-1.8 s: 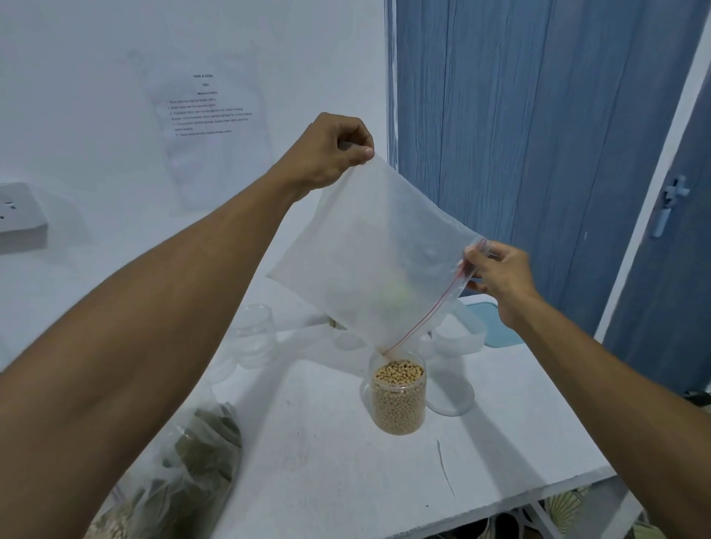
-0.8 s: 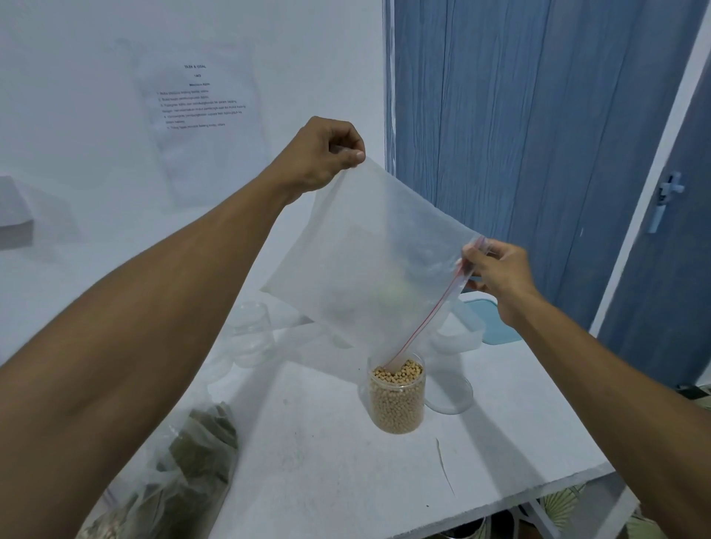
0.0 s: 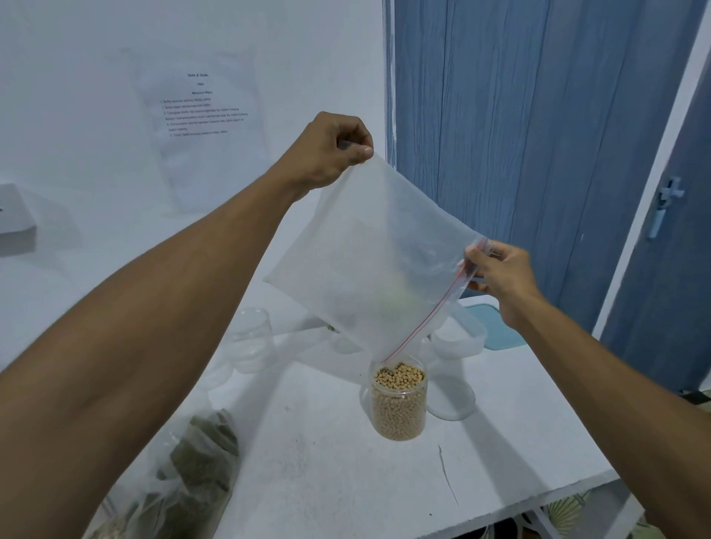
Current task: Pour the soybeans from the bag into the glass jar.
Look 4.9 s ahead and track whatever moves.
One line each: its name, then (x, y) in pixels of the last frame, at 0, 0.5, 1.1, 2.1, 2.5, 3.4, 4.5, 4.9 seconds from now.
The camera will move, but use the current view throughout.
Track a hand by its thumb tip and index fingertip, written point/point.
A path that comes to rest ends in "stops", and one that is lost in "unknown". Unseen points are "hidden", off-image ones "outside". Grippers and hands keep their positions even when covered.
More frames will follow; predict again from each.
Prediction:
clear zip bag with red seal: (375, 261) (372, 261) (360, 265) (351, 283) (347, 296) (319, 344) (280, 374) (281, 372)
left hand: (366, 153)/(365, 158) (346, 160)/(347, 164) (338, 156)/(339, 160) (307, 182)/(308, 187) (291, 202)/(291, 208) (232, 306)/(235, 317) (296, 280)/(295, 274) (255, 243)/(255, 260)
right hand: (468, 241)/(465, 243) (465, 235)/(462, 236) (456, 237)/(453, 239) (437, 236)/(434, 237) (427, 241)/(424, 243) (374, 249)/(369, 259) (320, 297)/(316, 293) (318, 301)/(322, 315)

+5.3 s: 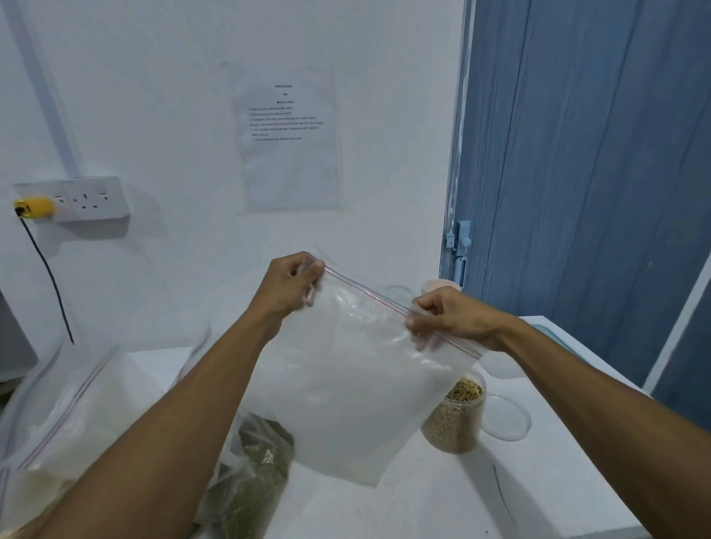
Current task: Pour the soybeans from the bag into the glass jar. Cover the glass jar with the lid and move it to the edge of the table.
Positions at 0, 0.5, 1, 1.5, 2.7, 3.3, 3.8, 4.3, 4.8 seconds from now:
clear zip bag with red seal: (350, 372) (389, 380) (524, 397) (615, 443) (592, 438) (612, 445) stops
clear round lid: (504, 417) (504, 417) (504, 417) (504, 417) (504, 417) (499, 411) (533, 387) (463, 366) (454, 381)
left hand: (320, 261)/(317, 281) (329, 297)/(332, 308) (449, 322)/(453, 329) (525, 358)/(523, 364) (636, 459)/(571, 408) (506, 462)/(520, 448) (532, 393)/(536, 402) (437, 350)/(442, 346) (476, 404)/(438, 364)
right hand: (404, 323)/(409, 331) (467, 312)/(462, 317) (592, 334)/(583, 340) (667, 367)/(664, 373) (635, 438)/(602, 396) (583, 424)/(566, 402) (547, 428)/(535, 408) (494, 374)/(486, 353) (486, 380)/(476, 365)

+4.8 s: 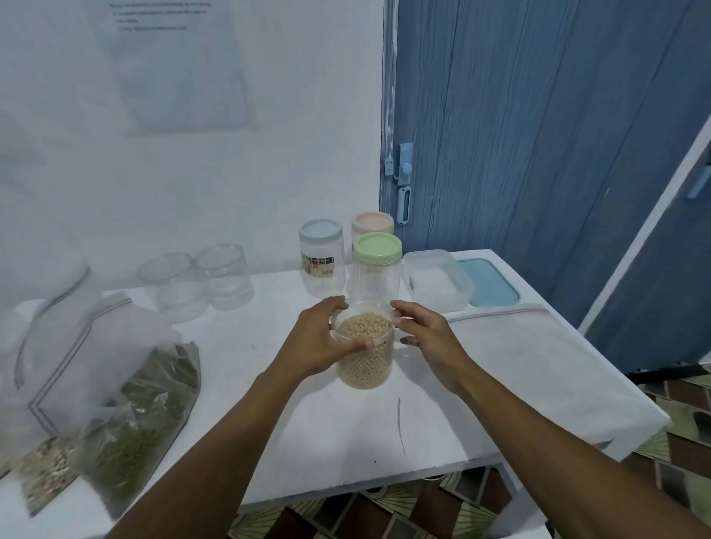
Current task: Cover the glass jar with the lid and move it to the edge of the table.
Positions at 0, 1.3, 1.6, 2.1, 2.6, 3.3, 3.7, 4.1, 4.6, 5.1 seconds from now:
glass jar of soybeans: (364, 350) (359, 355) (359, 356) (355, 354) (332, 348) (280, 305) (275, 282) (273, 273) stops
clear round lid: (363, 320) (360, 322) (361, 321) (355, 322) (330, 319) (276, 280) (271, 260) (269, 252) stops
left hand: (376, 343)/(348, 303) (364, 338)/(363, 304) (384, 345)/(362, 299) (380, 345)/(362, 303) (315, 338)/(305, 313) (258, 312)/(254, 297) (260, 293)/(251, 278) (255, 294)/(254, 273) (246, 284)/(250, 275) (235, 276)/(219, 253)
right hand: (394, 318)/(388, 303) (360, 371)/(376, 318) (358, 372)/(375, 318) (350, 378)/(364, 319) (328, 374)/(351, 321) (282, 320)/(303, 292) (283, 298)/(294, 277) (276, 295)/(285, 278) (282, 300)/(289, 279) (283, 323)/(279, 312)

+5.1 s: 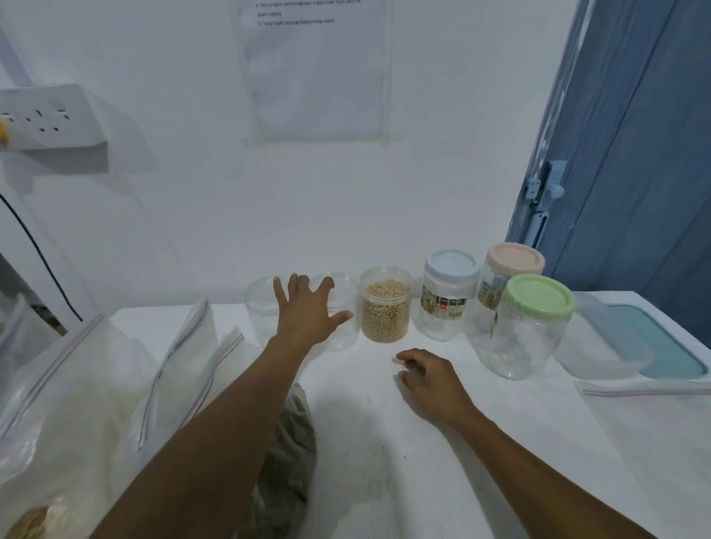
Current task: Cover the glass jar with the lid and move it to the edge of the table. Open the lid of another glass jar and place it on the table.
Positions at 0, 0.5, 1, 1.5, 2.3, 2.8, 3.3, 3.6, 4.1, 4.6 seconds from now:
clear glass jar: (337, 313) (378, 381) (425, 451) (452, 458) (476, 475) (480, 479) (502, 467) (504, 463) (504, 458) (480, 479)
clear round lid: (332, 289) (383, 350) (433, 417) (455, 420) (478, 424) (480, 426) (418, 422) (409, 438) (407, 429) (402, 433)
left hand: (349, 310)/(328, 281) (395, 389)/(380, 324) (444, 462)/(429, 372) (489, 458)/(442, 383) (491, 456)/(488, 392) (493, 480)/(485, 390) (426, 405)/(428, 402) (396, 394)/(393, 423) (421, 465)/(383, 415) (387, 443)/(360, 385)
right hand: (402, 373)/(396, 357) (387, 409)/(400, 352) (424, 486)/(438, 408) (440, 491)/(460, 419) (468, 502)/(496, 415) (470, 501)/(494, 419) (490, 495)/(521, 404) (493, 489)/(523, 399) (487, 477)/(518, 393) (490, 482)/(550, 402)

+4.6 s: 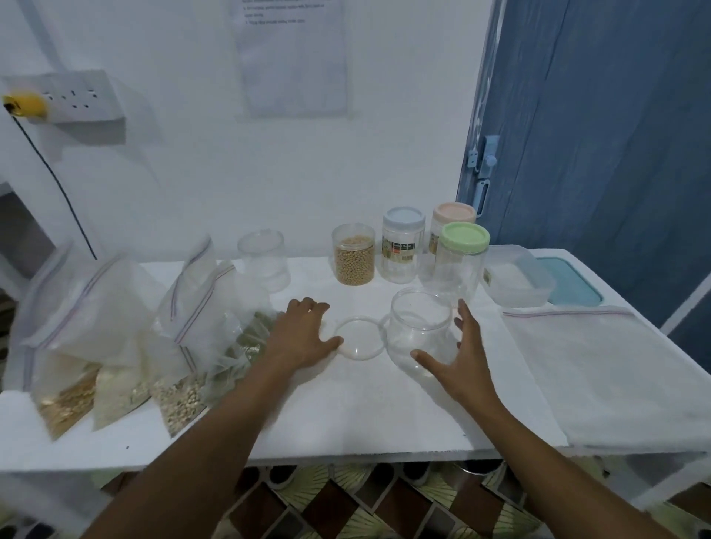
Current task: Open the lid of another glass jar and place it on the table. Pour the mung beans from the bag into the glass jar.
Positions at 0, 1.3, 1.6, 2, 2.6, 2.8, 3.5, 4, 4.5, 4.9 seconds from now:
zip bag of mung beans: (231, 339) (230, 366) (239, 363) (258, 347) (282, 342) (287, 339) (283, 335) (289, 339) (282, 328) (285, 323)
left hand: (342, 335)/(325, 299) (257, 297)/(259, 312) (264, 264)/(264, 288) (224, 262)/(230, 272) (230, 266)/(252, 234) (249, 258)/(266, 246) (255, 261)/(260, 233) (258, 246)/(257, 260) (237, 250)/(237, 262) (253, 232)/(256, 244)
right hand: (411, 353)/(459, 302) (267, 291)/(264, 301) (272, 268)/(261, 275) (334, 258)/(318, 253) (309, 252)/(300, 246) (295, 248)/(305, 245) (325, 234)/(325, 238) (366, 283)/(346, 278) (324, 234)/(323, 236) (320, 264)/(324, 241)

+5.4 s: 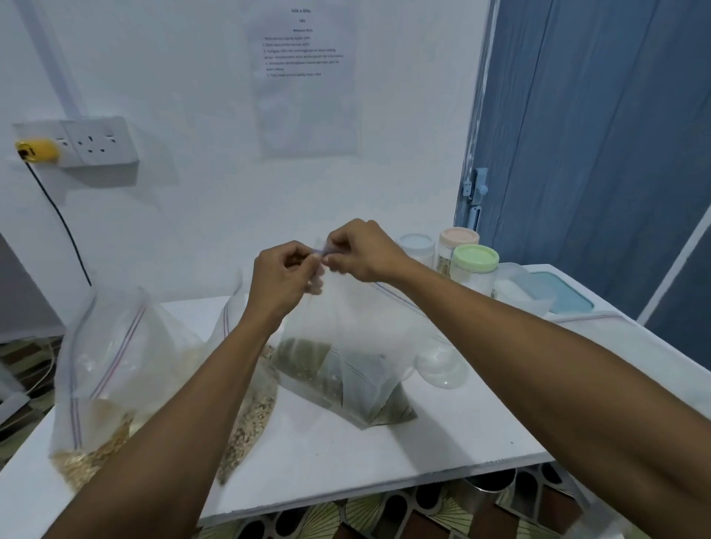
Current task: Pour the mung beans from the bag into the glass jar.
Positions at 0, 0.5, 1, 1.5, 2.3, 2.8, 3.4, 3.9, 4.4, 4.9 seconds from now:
zip bag of mung beans: (350, 347) (370, 314) (364, 289) (361, 294) (378, 288) (386, 277) (390, 270) (390, 266) (389, 262) (391, 261)
left hand: (317, 255)/(319, 261) (306, 333)/(305, 321) (284, 294)/(288, 289) (282, 279)/(275, 289) (302, 255)/(298, 263) (318, 230)/(310, 241) (330, 213)/(309, 225) (333, 205)/(311, 209) (332, 197)/(310, 202) (335, 196)/(314, 201)
right hand: (327, 261)/(335, 267) (344, 224)/(348, 232) (370, 194)/(374, 206) (388, 200)/(390, 211) (430, 202)/(428, 213) (450, 195)/(450, 205) (468, 194)/(464, 203) (471, 189)/(463, 199) stops

